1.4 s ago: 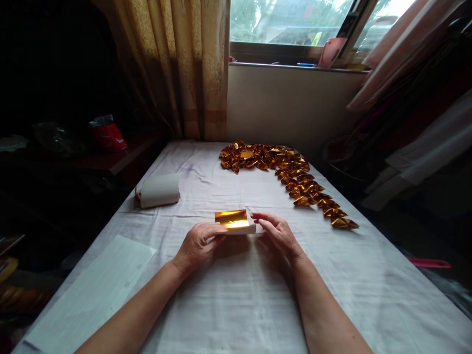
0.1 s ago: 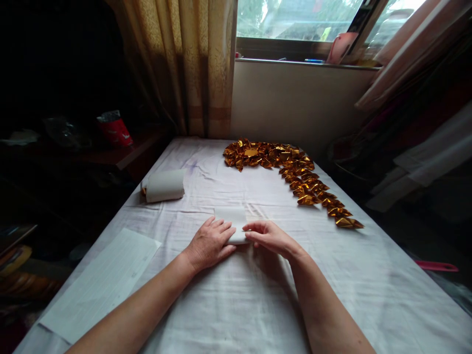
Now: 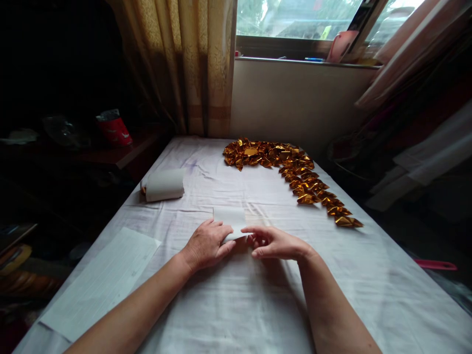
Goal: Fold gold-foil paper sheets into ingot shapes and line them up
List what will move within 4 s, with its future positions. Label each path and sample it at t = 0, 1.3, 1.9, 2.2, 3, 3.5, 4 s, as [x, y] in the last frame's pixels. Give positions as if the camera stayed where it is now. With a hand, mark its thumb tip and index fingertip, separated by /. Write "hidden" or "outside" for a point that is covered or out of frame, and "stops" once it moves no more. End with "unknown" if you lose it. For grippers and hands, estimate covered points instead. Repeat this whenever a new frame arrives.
left hand: [233, 243]/[234, 234] [224, 221]/[222, 219] [225, 219]/[225, 218] [228, 216]/[226, 214] [219, 215]/[219, 218] [220, 215]/[220, 216] [228, 226]/[220, 218]
right hand: [249, 252]/[239, 236] [242, 222]/[239, 214] [238, 218]/[242, 223] [240, 217]/[244, 226] [237, 217]/[236, 222] [237, 216]/[238, 217] [230, 223]/[236, 219]

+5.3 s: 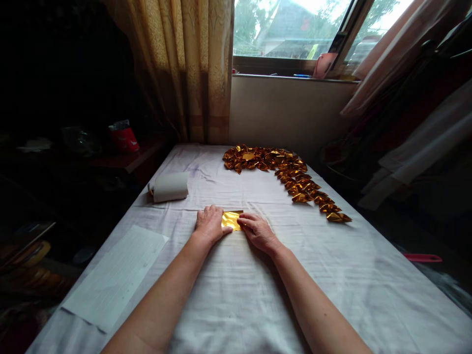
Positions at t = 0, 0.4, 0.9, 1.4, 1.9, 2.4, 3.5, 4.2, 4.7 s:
left hand: [231, 228]/[222, 216] [215, 228]/[221, 215] [227, 233]/[229, 231] [226, 225]/[223, 231] [221, 226]/[219, 227] [220, 225]/[216, 230] [219, 225]/[215, 227] [237, 239]/[238, 226] [226, 238]/[228, 227]
right hand: [240, 224]/[234, 222] [240, 224]/[234, 222] [242, 226]/[238, 228] [240, 227]/[237, 226] [242, 223]/[241, 224] stops

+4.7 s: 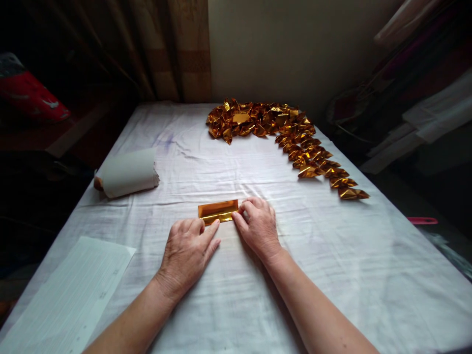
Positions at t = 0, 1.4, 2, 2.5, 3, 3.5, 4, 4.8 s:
gold-foil paper sheet: [218, 211] [218, 213] [219, 219] [219, 221] [219, 220] [205, 239] [218, 215] [215, 224]
left hand: [216, 239]/[218, 223] [203, 239]/[207, 226] [204, 234]/[202, 230] [202, 233]/[201, 226] [204, 233]/[198, 208] [190, 220]/[178, 196] [218, 241]/[224, 230] [207, 240]/[216, 238]
right hand: [235, 211]/[239, 215] [233, 238]/[229, 219] [238, 219]/[237, 212] [241, 220]/[239, 218] [242, 216]/[241, 204] [226, 247]/[218, 211] [224, 232]/[231, 200] [233, 230]/[227, 205]

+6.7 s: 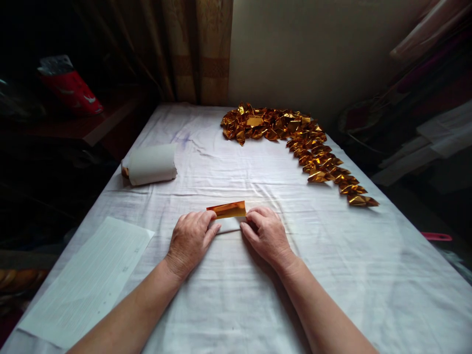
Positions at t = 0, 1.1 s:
left hand: [217, 223]/[215, 220] [232, 247]/[234, 233]

